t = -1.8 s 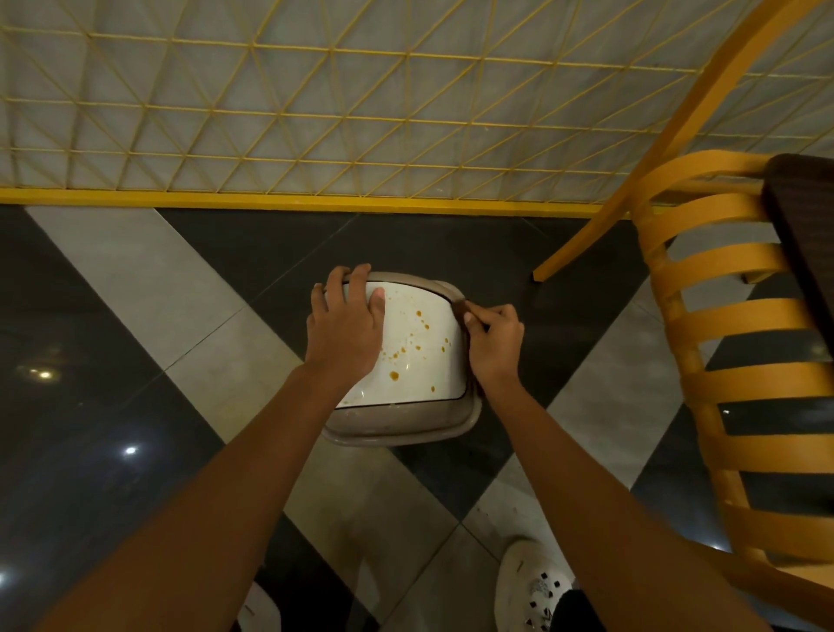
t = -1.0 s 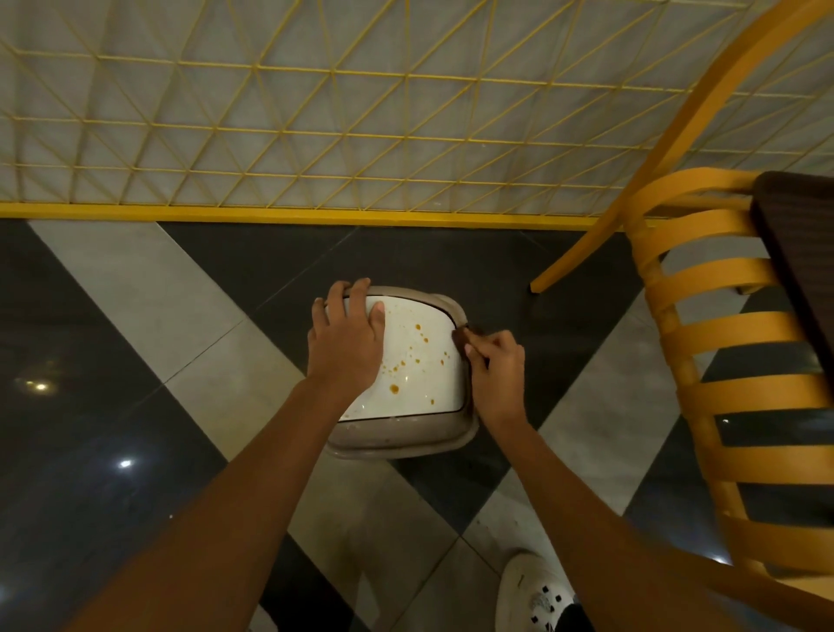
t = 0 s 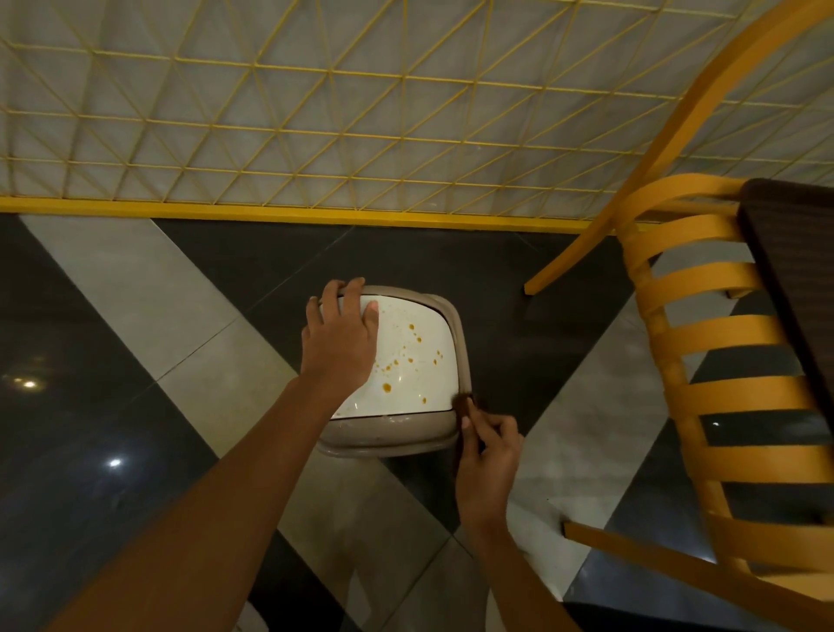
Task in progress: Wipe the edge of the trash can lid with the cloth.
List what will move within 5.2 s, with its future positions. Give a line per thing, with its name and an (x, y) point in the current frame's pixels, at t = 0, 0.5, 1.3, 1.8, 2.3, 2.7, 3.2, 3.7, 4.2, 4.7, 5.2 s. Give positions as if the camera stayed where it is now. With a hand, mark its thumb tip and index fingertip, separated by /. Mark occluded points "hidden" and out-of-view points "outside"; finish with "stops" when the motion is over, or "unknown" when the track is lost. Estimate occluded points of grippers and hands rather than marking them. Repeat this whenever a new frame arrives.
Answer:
dark brown cloth: (463, 409) (462, 392) (462, 403) (468, 403) (462, 330) (442, 306) (443, 307) (435, 301) (444, 309) (463, 346) (455, 326)
left hand: (370, 303)/(354, 276) (370, 303)/(354, 276) (368, 300)/(350, 276) (352, 311)/(322, 294) (333, 348)/(287, 359) (348, 355)/(313, 325) (399, 364)/(389, 343) stops
right hand: (468, 420)/(471, 404) (467, 401)/(467, 383) (469, 402)/(475, 394) (476, 408)/(482, 398) (472, 330)/(471, 319) (447, 305)/(440, 294) (452, 308)/(444, 296) (445, 300)/(435, 292) (452, 308)/(445, 300) (466, 340)/(458, 330) (461, 322)/(455, 314)

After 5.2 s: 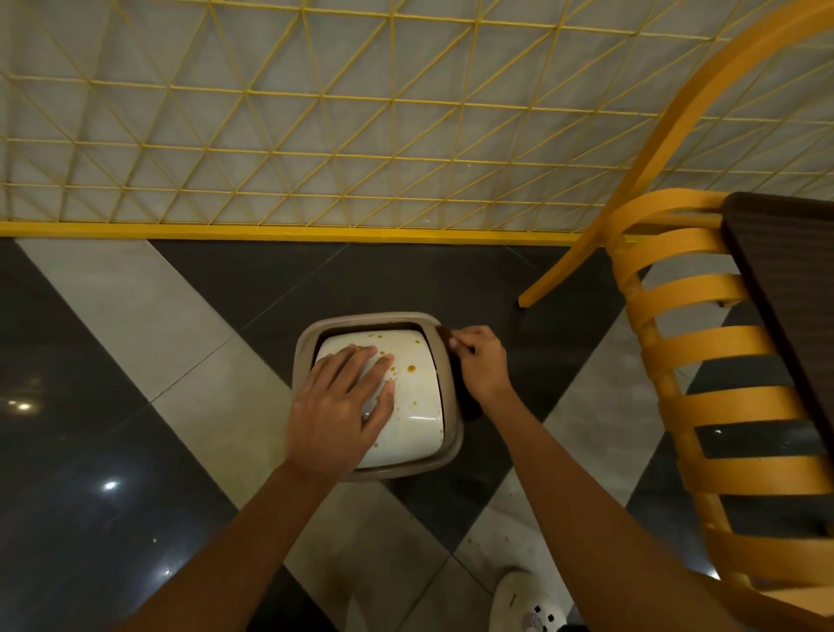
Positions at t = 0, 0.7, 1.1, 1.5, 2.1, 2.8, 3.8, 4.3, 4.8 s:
dark brown cloth: (448, 341) (460, 373) (459, 380) (462, 412) (458, 390) (450, 352) (455, 366) (444, 337) (437, 332)
right hand: (454, 338)/(447, 329) (463, 375)/(452, 361) (464, 382)/(457, 371) (466, 411)/(459, 401) (466, 391)/(459, 375) (458, 352)/(450, 337) (462, 367)/(453, 352) (455, 332)/(444, 320) (450, 328)/(433, 318)

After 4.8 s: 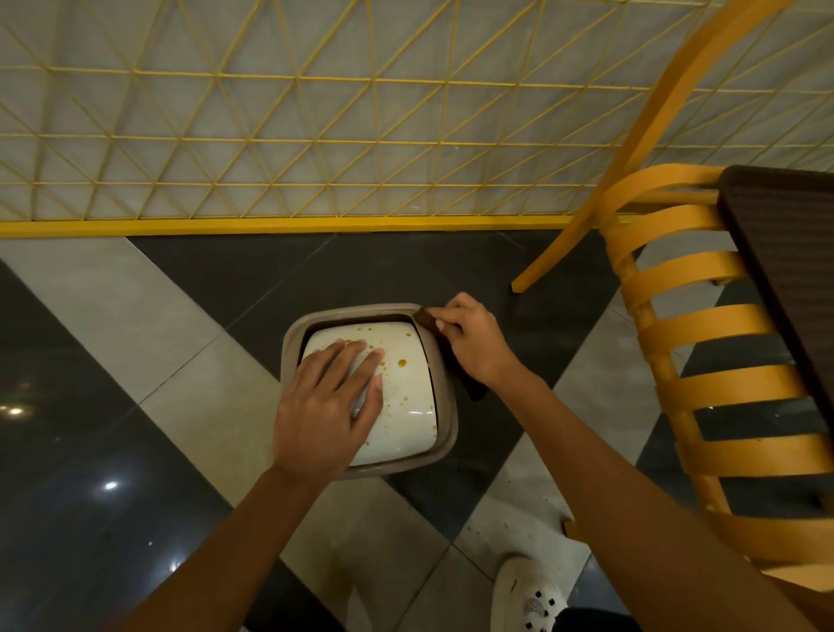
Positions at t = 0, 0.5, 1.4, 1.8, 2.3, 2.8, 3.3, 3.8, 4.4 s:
dark brown cloth: (427, 322) (431, 336) (439, 352) (439, 340) (443, 369) (443, 390) (438, 336) (452, 383) (446, 429)
right hand: (441, 318)/(423, 308) (446, 331)/(425, 319) (451, 356)/(433, 336) (453, 345)/(438, 328) (453, 384)/(439, 353) (453, 408)/(441, 378) (451, 345)/(438, 324) (459, 391)/(450, 366) (459, 444)/(455, 411)

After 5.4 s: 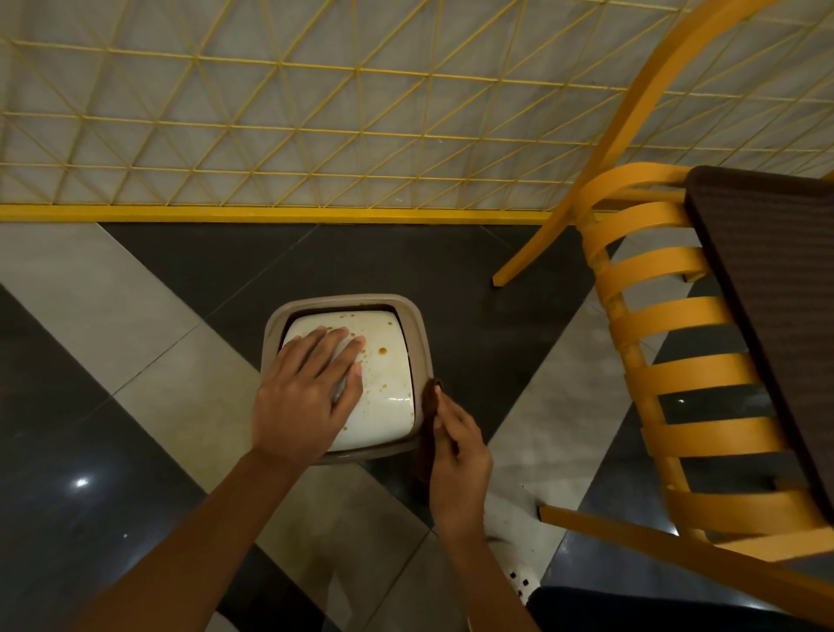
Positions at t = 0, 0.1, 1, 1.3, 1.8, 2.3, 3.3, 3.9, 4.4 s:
dark brown cloth: (429, 412) (427, 423) (429, 354) (419, 447) (421, 430) (416, 452) (431, 358) (428, 415) (414, 456)
right hand: (437, 421)/(437, 389) (438, 422)/(434, 391) (440, 367)/(427, 344) (436, 430)/(432, 402) (430, 438)/(438, 397) (433, 444)/(435, 413) (430, 363)/(426, 342) (433, 396)/(431, 371) (428, 421)/(434, 396)

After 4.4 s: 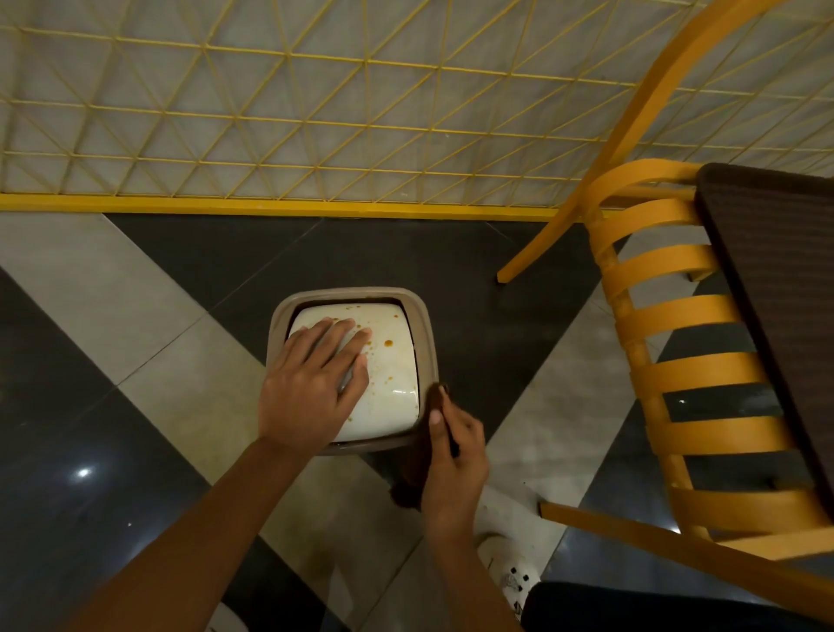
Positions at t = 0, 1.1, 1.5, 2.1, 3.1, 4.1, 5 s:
small beige trash can with white swing lid: (351, 370) (340, 400) (344, 401) (345, 402) (338, 406) stops
dark brown cloth: (418, 450) (404, 296) (415, 336) (418, 351) (415, 457) (400, 505) (417, 353)
left hand: (361, 359)/(356, 332) (387, 372)/(319, 346) (416, 385)/(373, 315) (418, 389)/(373, 320) (405, 390)/(373, 318) stops
right hand: (433, 415)/(439, 391) (414, 306)/(408, 287) (422, 345)/(415, 324) (430, 353)/(418, 339) (425, 443)/(411, 423) (415, 480)/(410, 459) (425, 356)/(417, 344)

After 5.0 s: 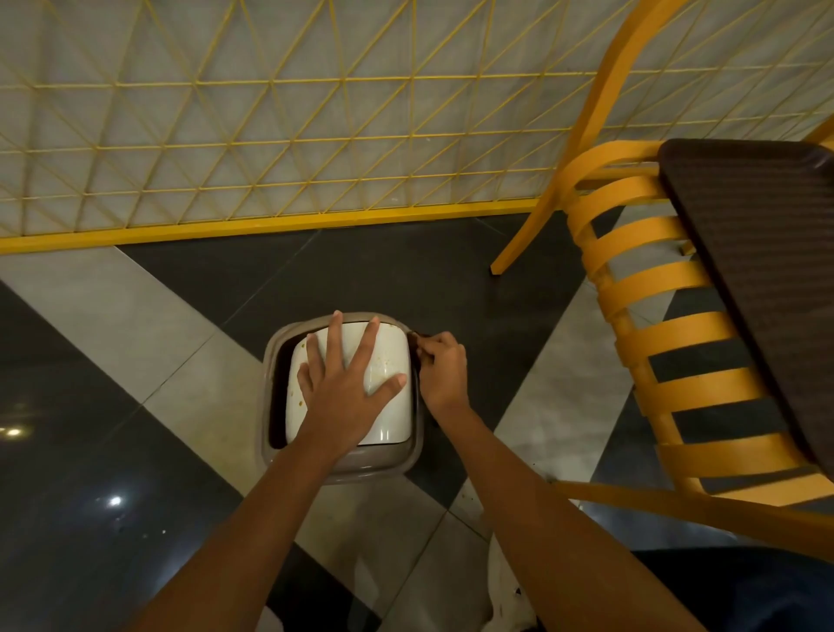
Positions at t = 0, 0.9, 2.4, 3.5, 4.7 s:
dark brown cloth: (414, 345) (417, 346) (416, 473) (391, 318) (418, 377)
right hand: (422, 347)/(414, 337) (426, 351)/(418, 339) (424, 440)/(415, 429) (403, 324)/(392, 309) (423, 370)/(418, 361)

